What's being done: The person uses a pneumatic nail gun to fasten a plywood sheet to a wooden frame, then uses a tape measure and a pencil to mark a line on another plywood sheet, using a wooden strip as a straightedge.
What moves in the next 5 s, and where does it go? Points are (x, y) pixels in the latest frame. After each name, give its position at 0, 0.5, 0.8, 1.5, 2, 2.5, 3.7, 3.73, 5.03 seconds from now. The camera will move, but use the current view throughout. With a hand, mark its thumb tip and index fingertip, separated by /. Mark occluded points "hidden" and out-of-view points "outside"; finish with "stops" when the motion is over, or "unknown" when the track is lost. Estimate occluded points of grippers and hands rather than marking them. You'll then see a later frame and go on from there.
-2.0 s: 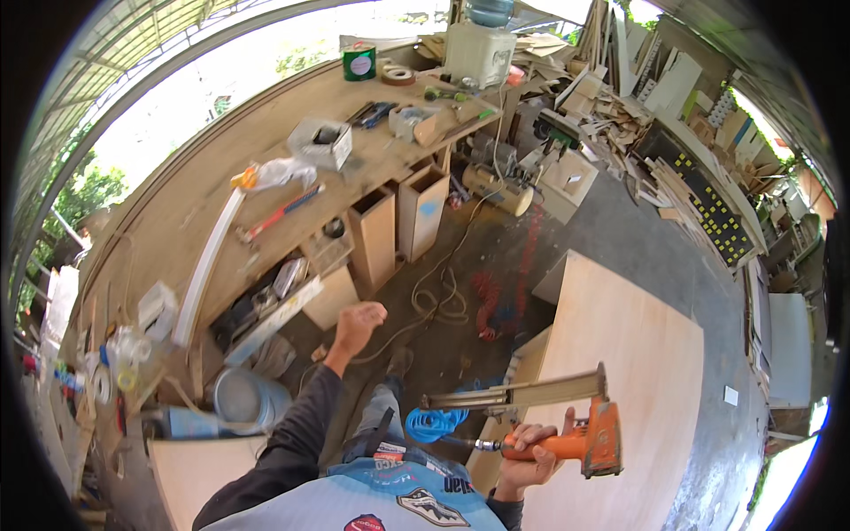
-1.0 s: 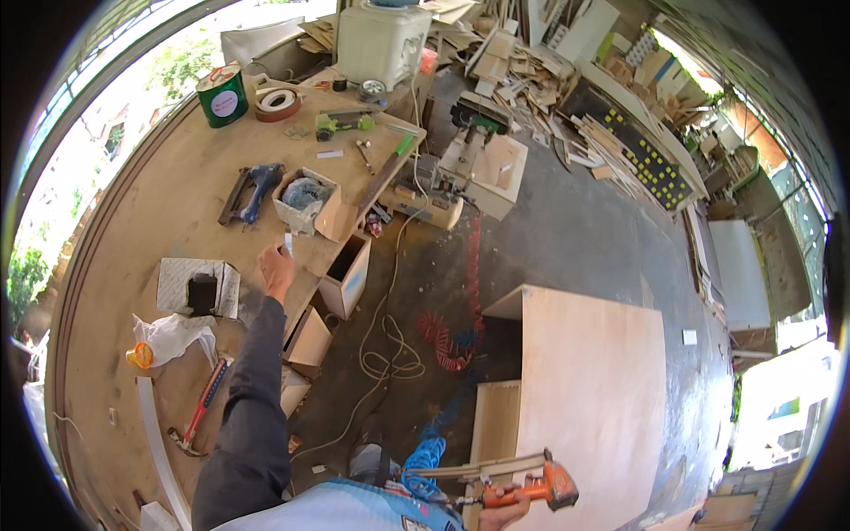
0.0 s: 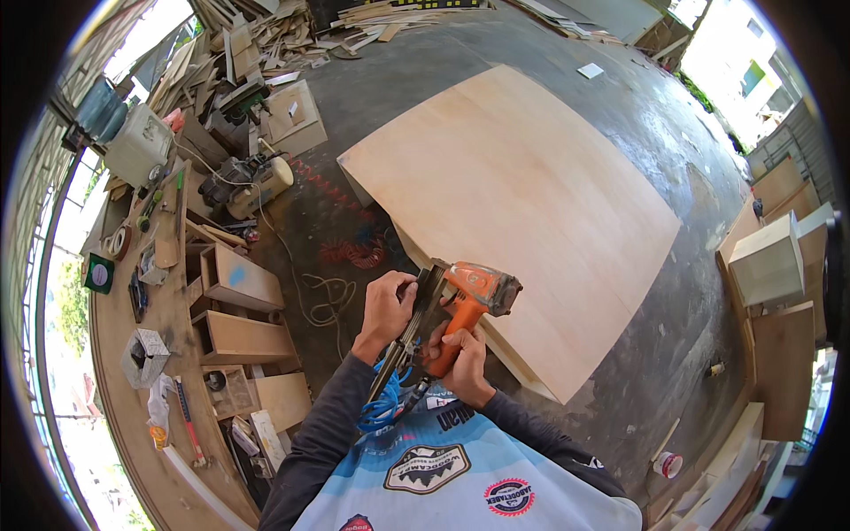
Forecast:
orange pneumatic nail gun: (465, 299) (521, 336) (538, 375) (625, 449) (671, 463) (698, 452) (687, 429) (683, 427) (652, 417)
blue coiled air hose: (382, 394) (434, 436) (445, 466) (489, 458) (571, 477) (632, 467) (590, 478) (585, 477) (570, 457)
left hand: (414, 283)/(414, 280) (480, 319)/(467, 305) (495, 348)/(474, 332) (480, 488)/(486, 471) (599, 487)/(610, 469) (632, 469)/(627, 465) (633, 467)/(630, 458) (632, 466)/(630, 457) (594, 462)/(583, 449)
right hand: (449, 338)/(445, 303) (506, 376)/(498, 339) (525, 412)/(511, 384) (620, 467)/(616, 438) (664, 478)/(665, 450) (689, 470)/(688, 445) (682, 440)/(676, 418) (678, 437)/(672, 416) (649, 431)/(635, 415)

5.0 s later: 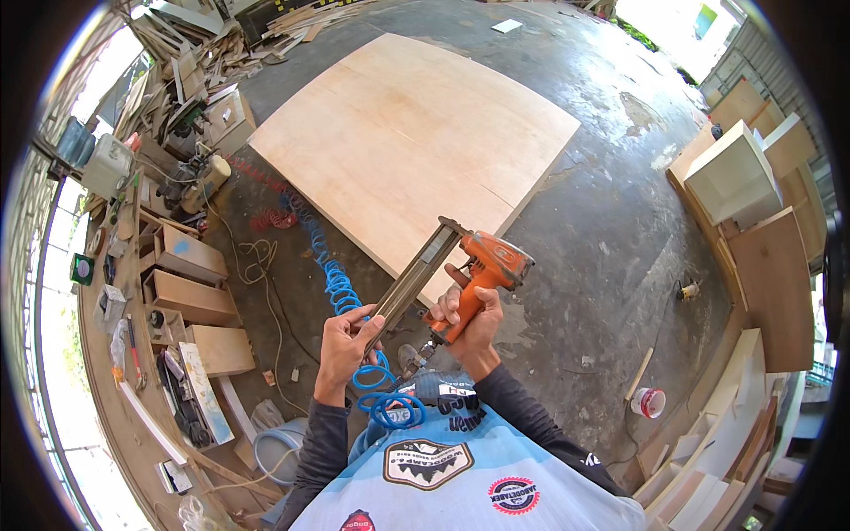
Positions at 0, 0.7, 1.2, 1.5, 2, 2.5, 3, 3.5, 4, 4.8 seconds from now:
orange pneumatic nail gun: (478, 269) (450, 269) (543, 260) (585, 267) (605, 279) (582, 206) (564, 160) (556, 162) (558, 162) (596, 250)
blue coiled air hose: (348, 308) (357, 332) (409, 303) (469, 329) (454, 298) (491, 260) (516, 228) (518, 232) (519, 231) (484, 317)
left hand: (381, 318)/(382, 309) (298, 286)/(332, 270) (388, 268)/(399, 274) (468, 302)/(460, 309) (522, 214)/(512, 205) (526, 203)/(515, 185) (526, 200)/(515, 183) unknown
right hand: (480, 290)/(449, 268) (447, 291)/(419, 272) (539, 270)/(521, 266) (571, 278)/(571, 282) (589, 289)/(591, 290) (586, 219)/(582, 217) (571, 173)/(566, 173) (567, 175)/(561, 175) (568, 176)/(562, 176) (598, 259)/(596, 258)

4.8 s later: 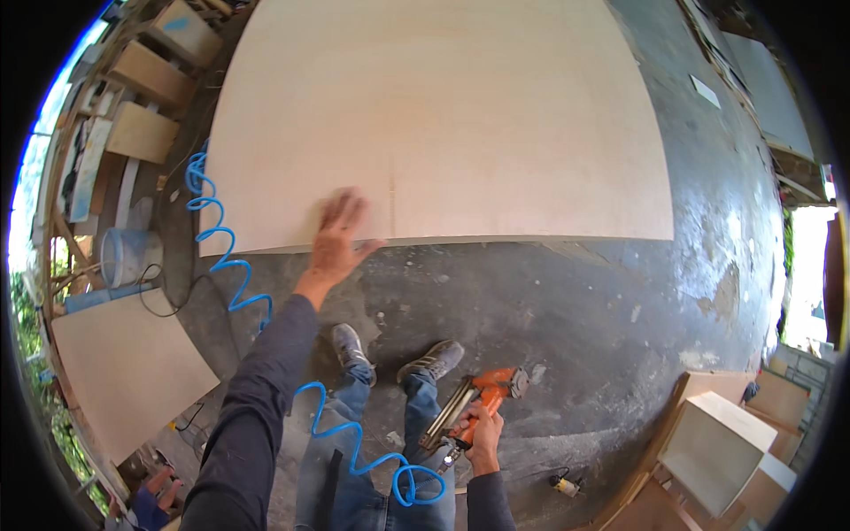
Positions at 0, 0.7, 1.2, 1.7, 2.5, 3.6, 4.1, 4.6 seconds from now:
orange pneumatic nail gun: (486, 396) (425, 359) (419, 320) (405, 306) (434, 293) (449, 245) (437, 243) (448, 247)
blue coiled air hose: (264, 319) (286, 361) (290, 350) (289, 345) (294, 339) (305, 344) (304, 345) (294, 333)
left hand: (379, 242)/(359, 199) (235, 253)/(220, 240) (218, 253)/(204, 234) (218, 251)/(203, 233) (213, 255)/(203, 239) (365, 248)/(359, 224) (407, 240)/(409, 225) (212, 257)/(187, 244)
right hand: (474, 408)/(474, 402) (414, 381)/(416, 369) (406, 350)/(409, 336) (387, 336)/(396, 327) (415, 320)/(421, 312) (429, 283)/(431, 275) (423, 283)/(425, 277) (436, 286)/(435, 282)

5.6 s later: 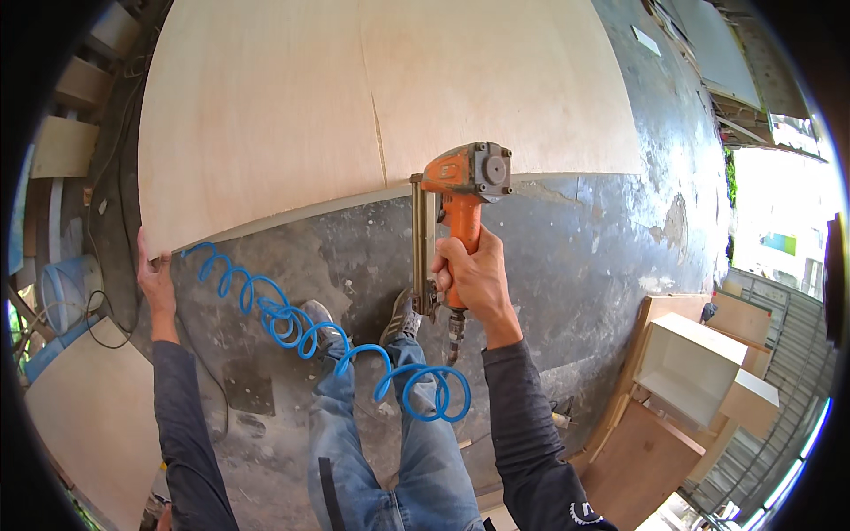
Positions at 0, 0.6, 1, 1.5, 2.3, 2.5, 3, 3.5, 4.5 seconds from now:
orange pneumatic nail gun: (458, 200) (480, 212) (467, 196) (464, 197) (455, 198) (457, 197) (456, 197) (455, 197) (528, 191)
blue coiled air hose: (290, 327) (283, 325) (287, 327) (293, 328) (285, 327) (287, 327) (286, 327) (287, 326) (308, 319)
right hand: (447, 241)/(442, 235) (468, 249)/(459, 231) (456, 238)/(450, 232) (451, 240)/(447, 236) (446, 242)/(442, 236) (446, 241)/(442, 235) (447, 241)/(443, 238) (447, 241)/(443, 238) (517, 224)/(509, 219)

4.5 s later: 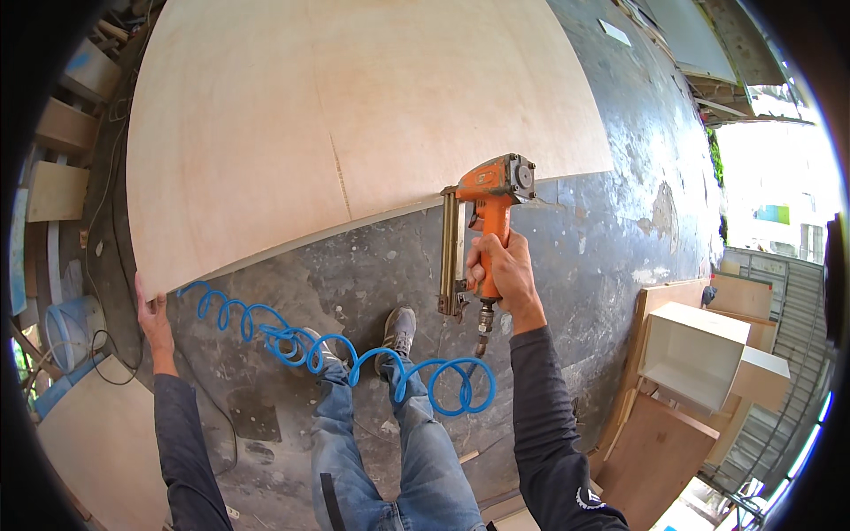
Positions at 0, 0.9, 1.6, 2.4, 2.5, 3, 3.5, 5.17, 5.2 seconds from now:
orange pneumatic nail gun: (489, 204) (489, 201) (467, 295) (325, 366) (335, 365) (361, 361) (396, 290) (373, 235) (373, 235)
blue coiled air hose: (292, 346) (298, 346) (275, 368) (236, 391) (241, 388) (246, 386) (249, 372) (247, 359) (246, 360)
right hand: (481, 238)/(474, 233) (481, 237)/(476, 237) (453, 325)/(451, 315) (319, 398)/(319, 384) (327, 398)/(328, 381) (351, 394)/(352, 375) (386, 330)/(386, 309) (366, 269)/(368, 270) (366, 270)/(367, 269)

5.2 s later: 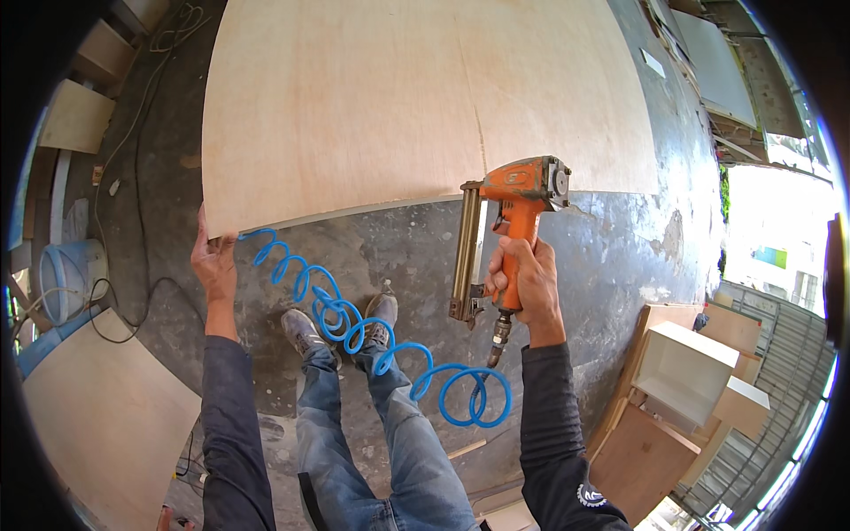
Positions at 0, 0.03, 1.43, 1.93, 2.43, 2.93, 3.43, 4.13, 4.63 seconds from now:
orange pneumatic nail gun: (515, 208) (515, 209) (380, 296) (473, 229) (449, 214) (444, 212) (435, 212) (374, 221) (385, 234)
blue coiled air hose: (340, 320) (339, 320) (310, 337) (317, 326) (318, 326) (316, 325) (313, 322) (296, 329) (296, 329)
left hand: (234, 228)/(209, 203) (235, 228)/(209, 202) (245, 222)/(215, 197) (242, 222)/(217, 196) (246, 224)/(217, 197) (246, 224)/(218, 197) (247, 222)/(219, 196) (255, 220)/(224, 193) (260, 216)/(225, 189)
right hand: (506, 238)/(500, 240) (505, 239)/(499, 239) (369, 332)/(370, 317) (462, 264)/(453, 281) (440, 253)/(440, 259) (435, 252)/(435, 258) (427, 252)/(427, 252) (370, 268)/(364, 256) (377, 276)/(377, 282)

